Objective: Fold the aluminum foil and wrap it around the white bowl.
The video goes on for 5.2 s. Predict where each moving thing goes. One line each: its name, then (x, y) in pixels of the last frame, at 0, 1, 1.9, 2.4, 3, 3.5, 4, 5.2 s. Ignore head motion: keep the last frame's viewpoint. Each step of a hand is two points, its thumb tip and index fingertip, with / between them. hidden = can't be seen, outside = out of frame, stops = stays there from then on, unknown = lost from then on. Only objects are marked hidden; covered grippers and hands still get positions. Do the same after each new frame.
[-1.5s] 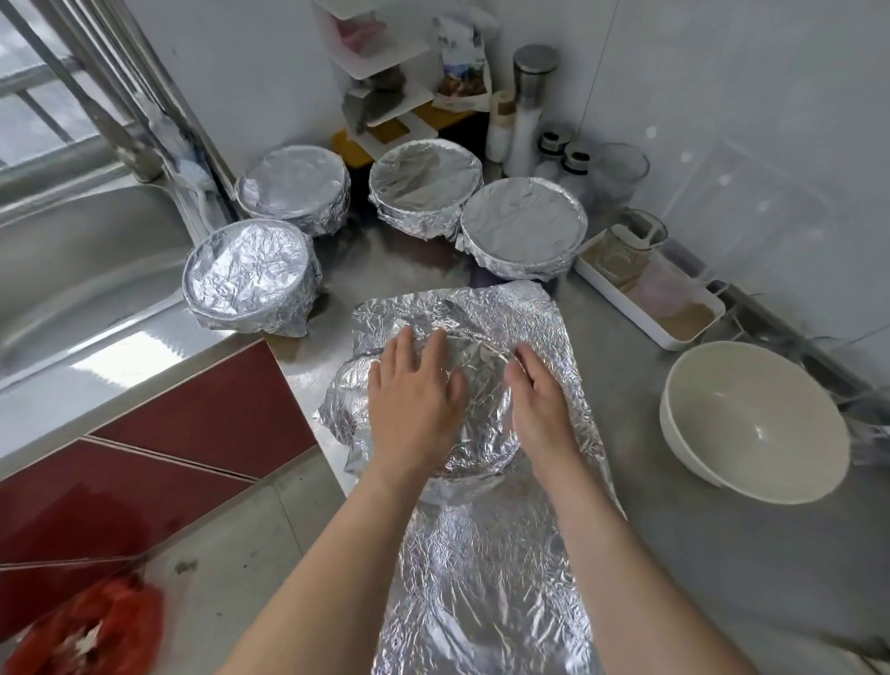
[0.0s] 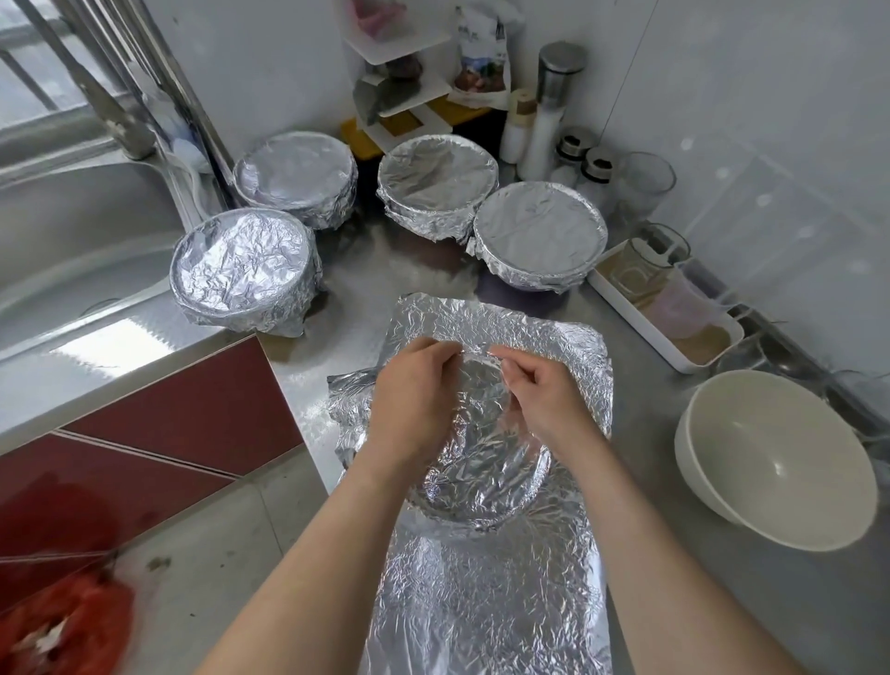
foil-covered bowl: (473, 438) (467, 432) (468, 427) (467, 429) (466, 422) (467, 423) (460, 425) (458, 424)
left hand: (456, 350)/(461, 351) (399, 395)/(391, 359) (404, 387)/(401, 356) (397, 395)/(388, 362) (415, 370)/(415, 331) (465, 378)/(465, 333) (508, 368)/(517, 344) (402, 380)/(389, 354)
right hand: (502, 364)/(487, 341) (516, 368)/(505, 346) (547, 389)/(528, 373) (536, 381)/(529, 353) (536, 400)/(554, 365) (528, 386)/(530, 359) (532, 391)/(535, 369) (514, 356)/(502, 333)

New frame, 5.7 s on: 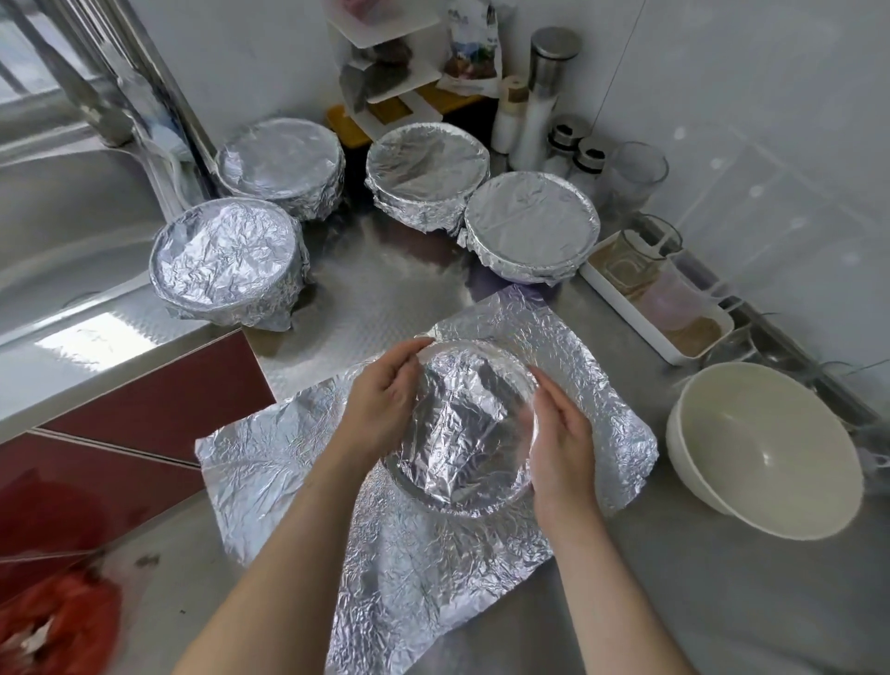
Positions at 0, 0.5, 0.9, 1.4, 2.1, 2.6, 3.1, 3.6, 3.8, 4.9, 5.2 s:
foil-covered bowl: (462, 427) (487, 446) (493, 442) (497, 451) (493, 463) (496, 472) (497, 506) (503, 555) (503, 581) (517, 589) (514, 587)
left hand: (411, 355)/(431, 338) (425, 355)/(438, 339) (435, 366)/(448, 350) (438, 365)/(457, 349) (468, 370)/(488, 363) (415, 421)/(422, 398) (435, 406)/(455, 415) (433, 443)/(454, 443) (432, 462)/(447, 461) (444, 458)/(465, 451) (435, 458)/(451, 458)
right hand: (540, 388)/(525, 361) (559, 383)/(556, 368) (547, 368)/(525, 349) (546, 373)/(539, 356) (562, 398)/(552, 388) (559, 368)/(527, 386) (575, 449)/(546, 449) (586, 457)/(566, 452) (590, 477)/(567, 465) (582, 458)/(557, 497) (584, 460)/(563, 452)

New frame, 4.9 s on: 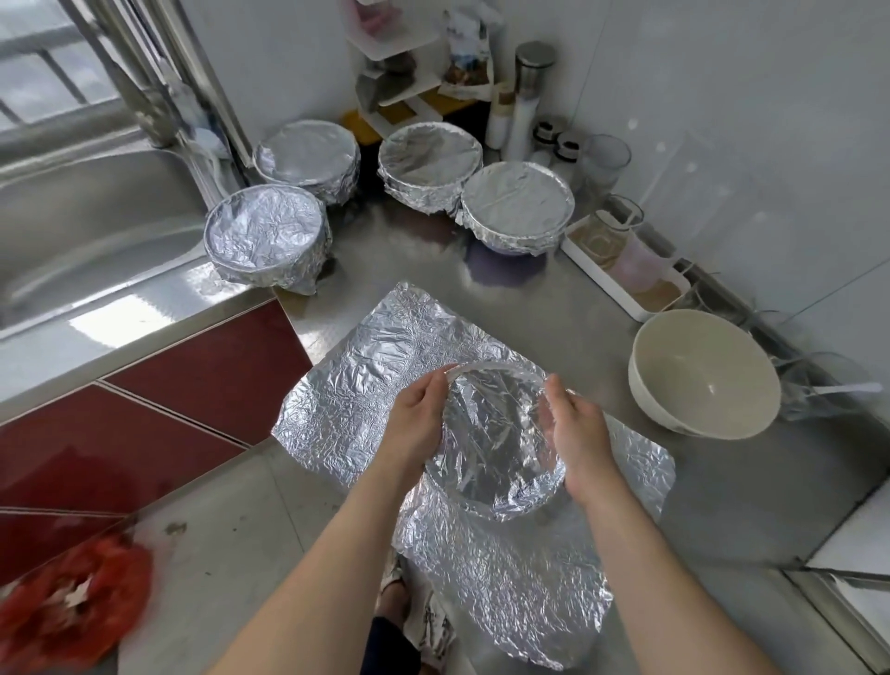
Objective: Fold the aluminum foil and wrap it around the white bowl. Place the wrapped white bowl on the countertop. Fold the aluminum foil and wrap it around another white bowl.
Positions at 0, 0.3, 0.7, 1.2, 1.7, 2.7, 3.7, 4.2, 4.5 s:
foil-covered bowl: (494, 438) (492, 442) (480, 410) (421, 309) (385, 236) (379, 207) (385, 222) stops
aluminum foil sheet: (459, 476) (459, 476) (459, 476) (459, 476) (459, 476) (459, 476) (426, 426) (451, 316) (473, 205)
left hand: (443, 374)/(460, 374) (436, 375)/(449, 383) (427, 370)/(434, 365) (364, 314)/(383, 320) (342, 254)/(351, 261) (374, 259)/(351, 261) (277, 327)/(278, 329) (324, 295)/(358, 278) (310, 330)/(340, 289)
right hand: (551, 374)/(533, 410) (553, 377)/(539, 380) (539, 351)/(525, 361) (498, 295)/(498, 298) (437, 225)/(436, 247) (437, 239)/(432, 256) (459, 329)/(462, 324) (386, 232)/(363, 229) (408, 238)/(313, 170)

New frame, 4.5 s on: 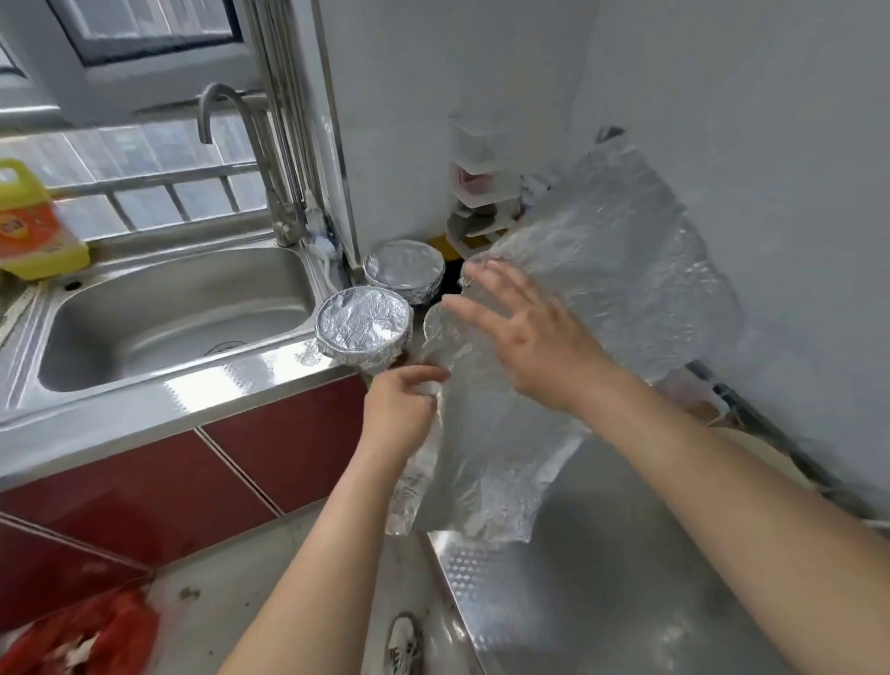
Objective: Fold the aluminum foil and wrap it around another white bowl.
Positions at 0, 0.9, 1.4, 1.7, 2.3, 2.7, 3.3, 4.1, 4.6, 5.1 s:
aluminum foil sheet: (563, 327) (521, 473) (516, 443) (513, 438) (522, 452) (524, 465) (525, 469) stops
left hand: (421, 404)/(449, 376) (393, 540)/(453, 512) (429, 517)/(439, 513) (426, 516)/(431, 519) (438, 522)/(430, 535) (446, 536)/(425, 550) (440, 549)/(415, 535) (524, 562)/(495, 540) (524, 567)/(497, 543) (448, 573)/(454, 561)
right hand: (511, 345)/(455, 293) (611, 535)/(542, 493) (633, 554)/(574, 493) (593, 554)/(588, 531) (595, 539)/(607, 554) (604, 546)/(624, 568) (606, 555)/(638, 572) (606, 519)/(607, 521) (618, 555)/(602, 547) (626, 556)/(615, 550)

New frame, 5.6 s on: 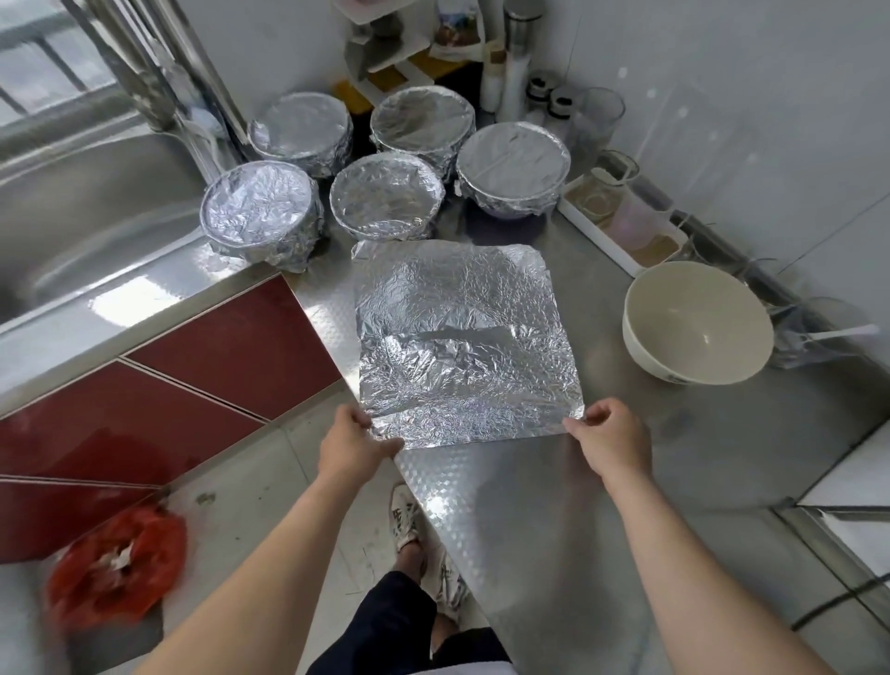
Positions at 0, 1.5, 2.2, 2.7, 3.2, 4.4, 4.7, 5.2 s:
aluminum foil sheet: (464, 345) (463, 351) (436, 356) (438, 362) (455, 374) (492, 264) (461, 297) (461, 317)
white bowl: (698, 323) (619, 307) (500, 324) (496, 310) (493, 312) (491, 369) (490, 387) hidden
left hand: (404, 442)/(371, 427) (454, 452)/(471, 387) (476, 435)/(478, 385) (491, 437)/(499, 392) (448, 339)/(425, 331) (433, 313)/(401, 283) (372, 358)/(352, 318) (359, 370)/(340, 325)
right hand: (565, 418)/(584, 420) (596, 357)/(603, 363) (506, 391)/(514, 383) (530, 382)/(568, 321) (549, 408)/(564, 419) (438, 369)/(432, 346) (573, 330)/(581, 345) (572, 369)/(583, 354)

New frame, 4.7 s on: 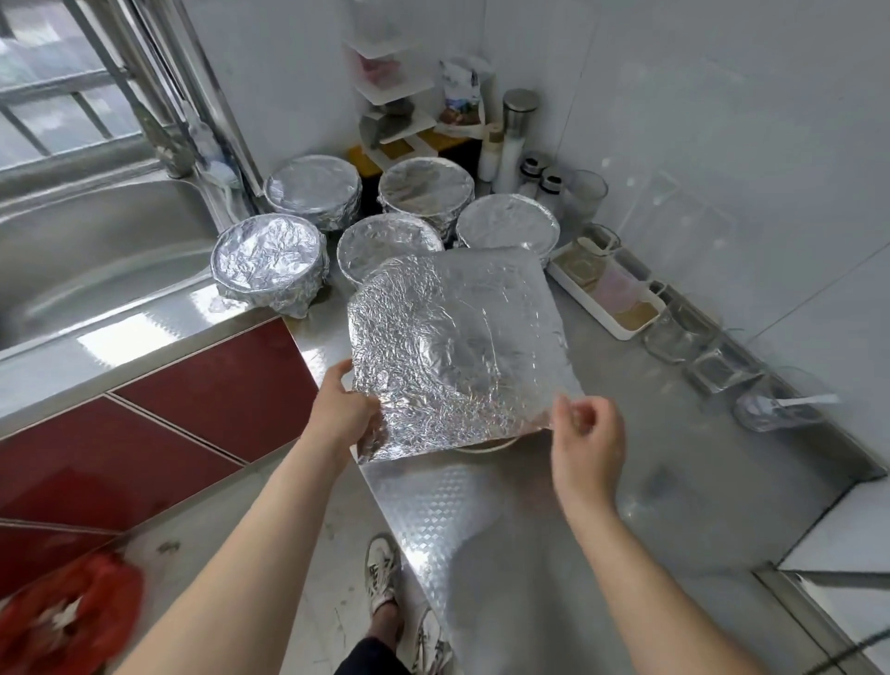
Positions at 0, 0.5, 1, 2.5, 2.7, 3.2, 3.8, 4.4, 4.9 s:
aluminum foil sheet: (459, 352) (457, 369) (460, 380) (469, 390) (467, 387) (460, 393) (470, 389) stops
left hand: (370, 407)/(352, 366) (356, 418)/(340, 373) (493, 441)/(494, 405) (482, 458)/(473, 457) (475, 457)/(468, 458) (492, 452)/(485, 447) (452, 461)/(473, 448) (460, 451)/(462, 447) (471, 452)/(474, 447)
right hand: (563, 388)/(571, 403) (561, 425)/(571, 410) (573, 444)/(575, 429) (500, 450)/(497, 451) (491, 450)/(488, 455) (540, 417)/(571, 400) (483, 465)/(485, 460) (490, 457)/(485, 446) (556, 416)/(565, 406)

